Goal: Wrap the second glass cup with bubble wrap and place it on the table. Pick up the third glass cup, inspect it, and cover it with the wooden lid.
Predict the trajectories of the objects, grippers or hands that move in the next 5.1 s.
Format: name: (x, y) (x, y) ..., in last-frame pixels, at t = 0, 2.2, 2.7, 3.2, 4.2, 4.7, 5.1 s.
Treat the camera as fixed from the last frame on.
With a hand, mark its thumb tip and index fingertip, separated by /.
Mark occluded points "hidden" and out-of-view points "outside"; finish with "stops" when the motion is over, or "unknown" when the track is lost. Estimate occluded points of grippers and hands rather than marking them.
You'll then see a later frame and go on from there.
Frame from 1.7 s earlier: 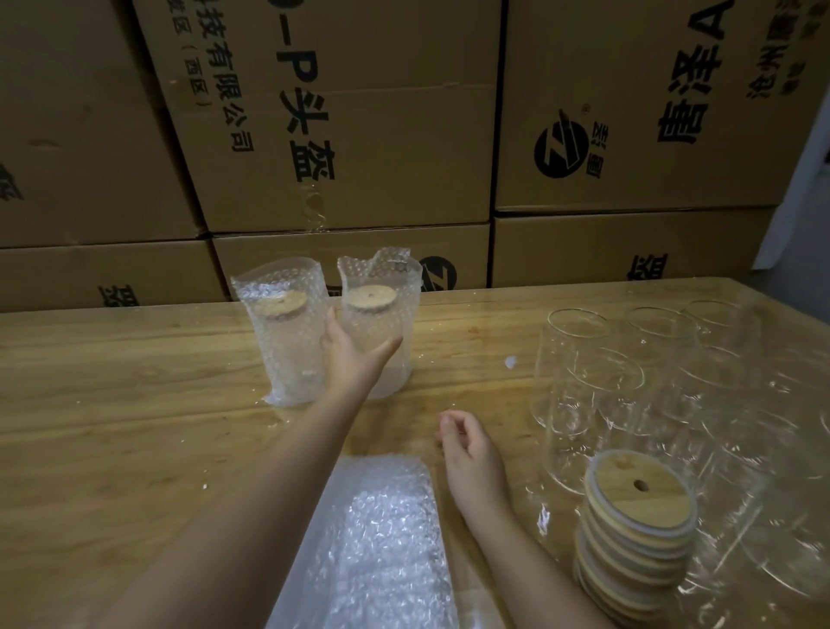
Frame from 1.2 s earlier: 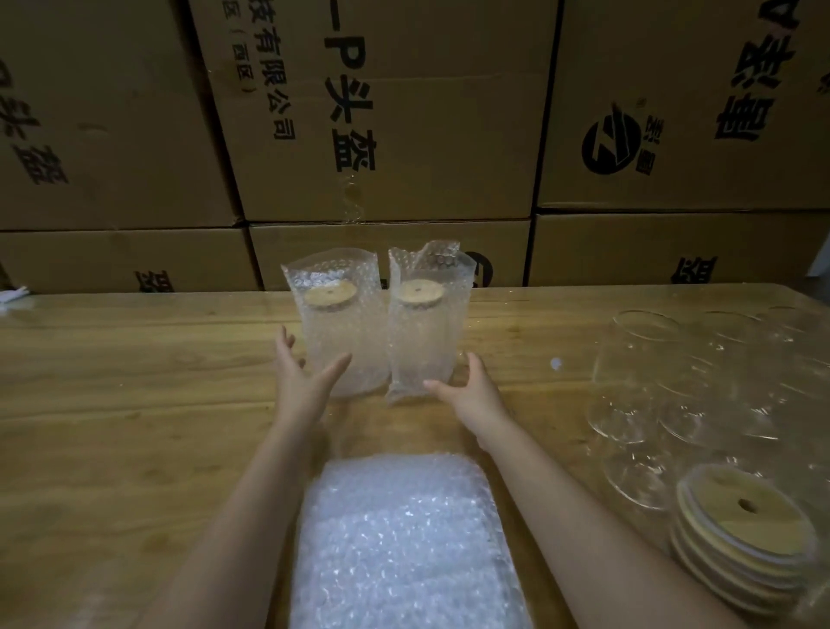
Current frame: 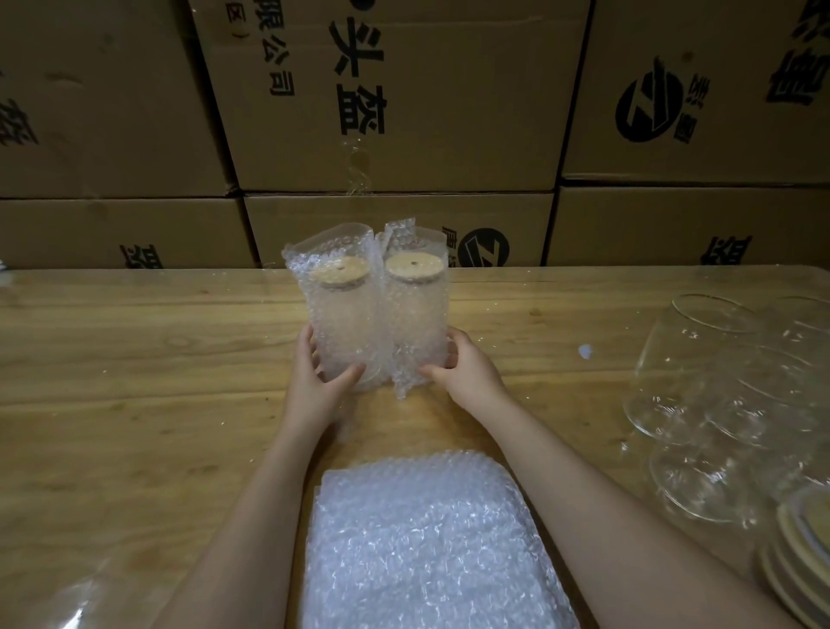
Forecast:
bubble-wrapped glass cup with wooden lid: (416, 311) (442, 314) stops
clear glass cup: (730, 433) (730, 433) (718, 440) (519, 361) (516, 393) (492, 412) (484, 416)
left hand: (363, 363)/(316, 317) (500, 434)/(498, 383) (756, 451)/(688, 406) (574, 406)/(521, 370) (491, 421)/(493, 408) (462, 412)/(443, 383) (455, 403)/(418, 382)
right hand: (417, 364)/(444, 324) (484, 489)/(475, 460) unknown

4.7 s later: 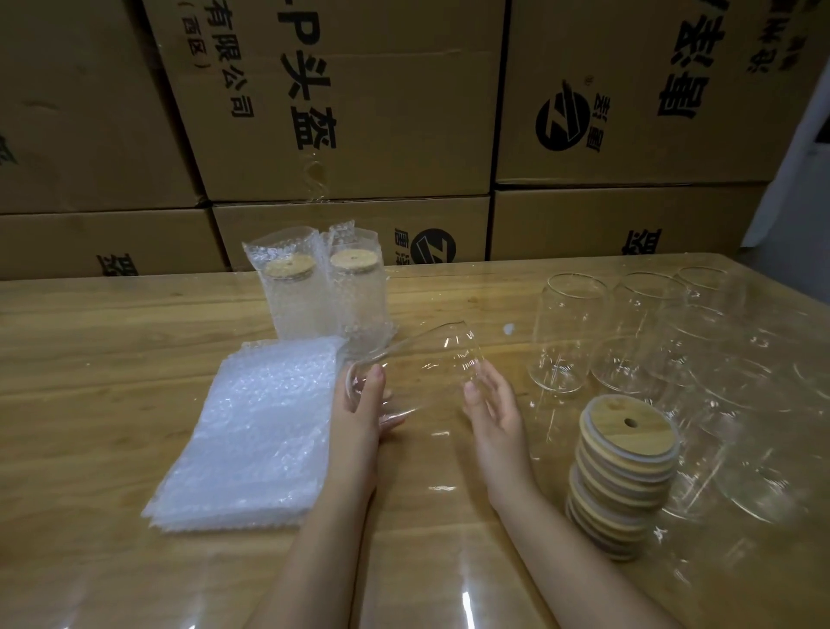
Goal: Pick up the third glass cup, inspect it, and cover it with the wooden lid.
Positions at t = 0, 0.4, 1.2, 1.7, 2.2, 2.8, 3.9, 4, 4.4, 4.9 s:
clear glass cup: (415, 374) (410, 379) (413, 380) (417, 381) (424, 398) (414, 383) (420, 376) (420, 377) (431, 387) (447, 380)
left hand: (379, 367)/(374, 352) (378, 363)/(356, 354) (367, 364)/(359, 349) (375, 361)/(356, 345) (382, 368)/(375, 346) (365, 363)/(358, 351) (372, 365)/(364, 349) (377, 365)/(364, 347) (405, 373)/(386, 353) (417, 384)/(410, 366)
right hand: (465, 385)/(475, 359) (459, 388)/(464, 369) (481, 376)/(473, 347) (475, 373)/(450, 374) (493, 370)/(465, 356) (493, 372)/(461, 370) (470, 381)/(469, 364) (466, 384)/(471, 367) (463, 386)/(492, 351) (453, 383)/(491, 351)

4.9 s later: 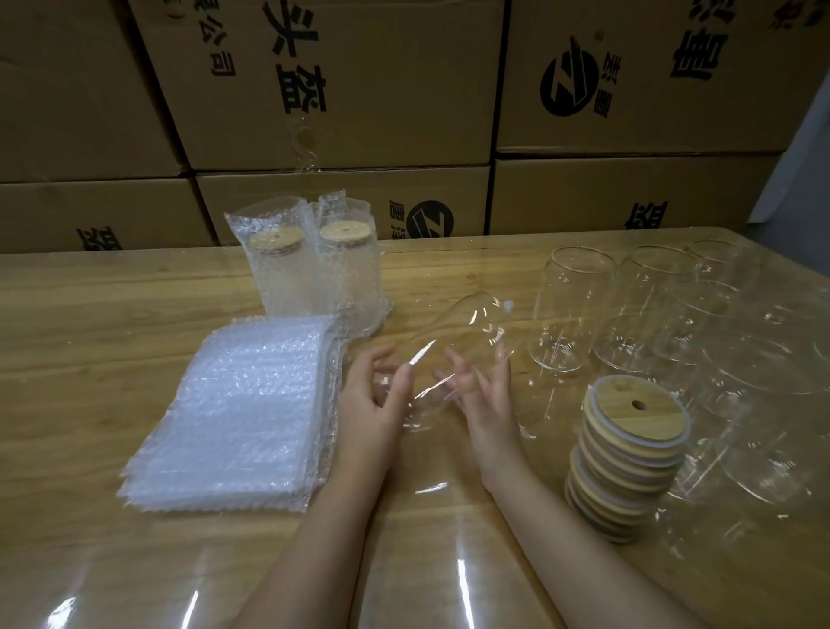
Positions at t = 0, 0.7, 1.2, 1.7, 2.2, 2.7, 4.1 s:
clear glass cup: (444, 359) (448, 349) (422, 363) (423, 358) (438, 377) (429, 360) (438, 405)
left hand: (412, 364)/(405, 345) (468, 388)/(481, 348) (436, 358)/(396, 310) (412, 357)/(397, 321) (427, 359)/(418, 321) (418, 347)/(403, 312) (438, 376)/(453, 354)
right hand: (450, 363)/(490, 329) (478, 359)/(477, 326) (435, 371)/(439, 327) (419, 388)/(400, 354) (461, 352)/(477, 319) (425, 376)/(463, 330) (468, 352)/(468, 327)

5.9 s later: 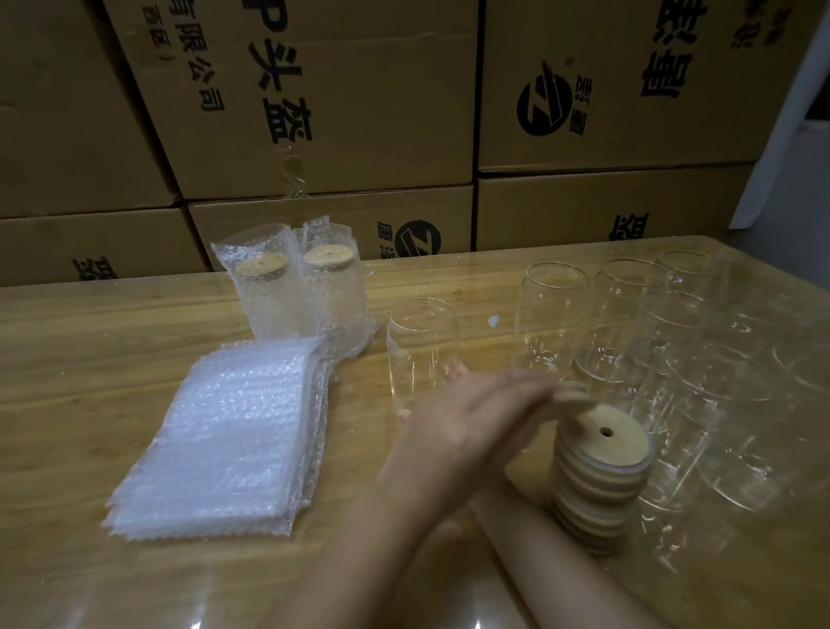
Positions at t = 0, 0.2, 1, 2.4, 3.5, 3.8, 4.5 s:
round wooden lid with hole: hidden (422, 316) (414, 317) (420, 317) (424, 323) (399, 325) (417, 318)

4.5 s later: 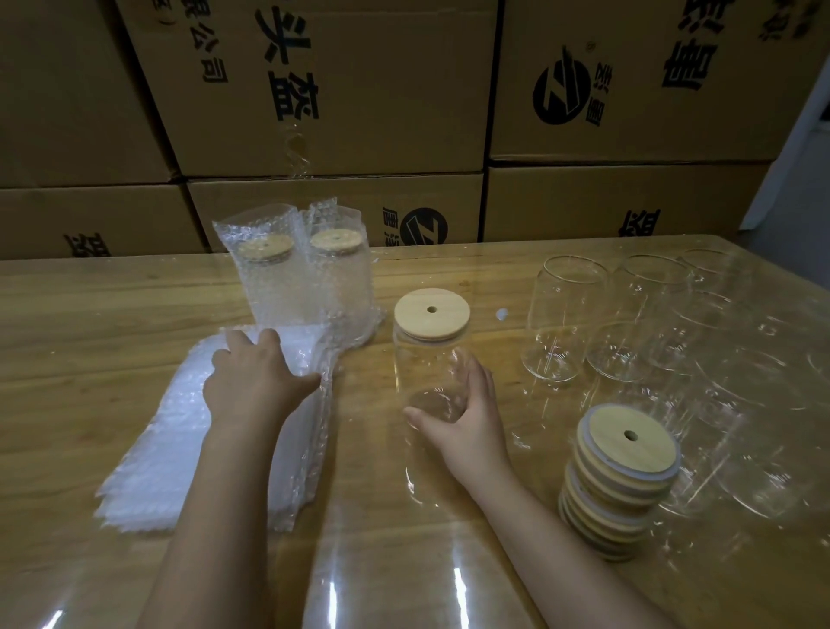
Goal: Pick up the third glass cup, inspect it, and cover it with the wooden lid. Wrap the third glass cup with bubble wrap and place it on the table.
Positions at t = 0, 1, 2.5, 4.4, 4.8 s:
bubble wrap bag: (214, 421) (326, 278) (372, 310) (461, 261) (357, 242)
left hand: (319, 374)/(271, 348) (316, 276)/(326, 264) (385, 279)/(378, 285) (438, 262)/(426, 273) (545, 313)/(521, 331)
right hand: (403, 414)/(449, 347) (422, 383)/(439, 330) (404, 280)/(402, 299) (408, 308)/(389, 312) unknown

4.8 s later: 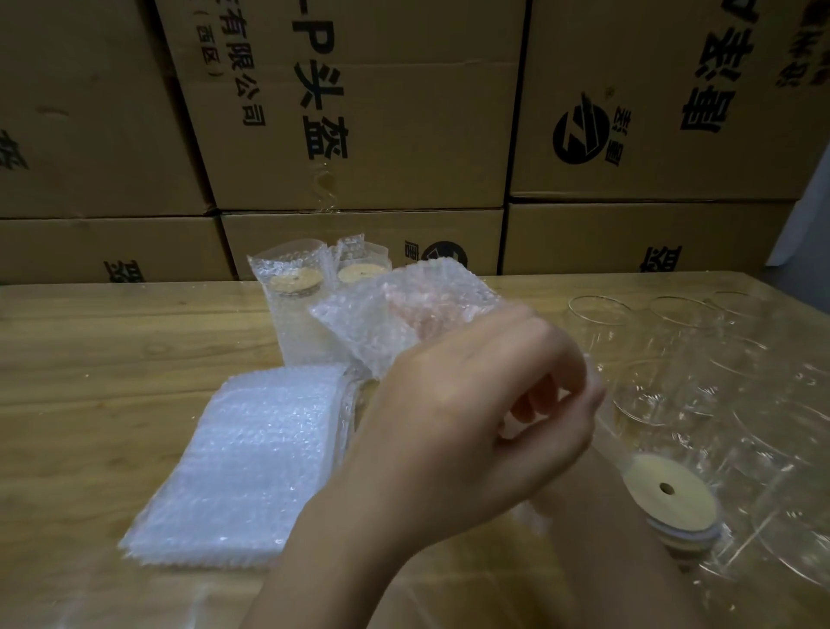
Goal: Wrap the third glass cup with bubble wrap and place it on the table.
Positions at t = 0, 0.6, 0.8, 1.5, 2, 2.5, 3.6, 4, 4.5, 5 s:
clear glass cup: (453, 415) (453, 415) (453, 415) (457, 402) (515, 241) (463, 299) (438, 421) (443, 421) (447, 427) (435, 416)
round wooden lid with hole: (451, 349) (451, 349) (451, 349) (459, 336) (646, 245) (556, 244) (441, 350) (446, 354) (455, 368) (450, 371)
bubble wrap bag: (421, 315) (420, 344) (397, 349) (402, 368) (408, 367) (393, 381) (434, 434) (440, 424) (447, 422) (434, 406)
left hand: (585, 369)/(559, 384) (394, 307)/(379, 322) (352, 290)/(346, 307) (367, 301)/(355, 302) (365, 306)/(360, 311) (348, 305)/(350, 304) (406, 328)/(407, 321) (410, 345)/(396, 318) (400, 372)/(400, 309) (403, 313)/(404, 297)

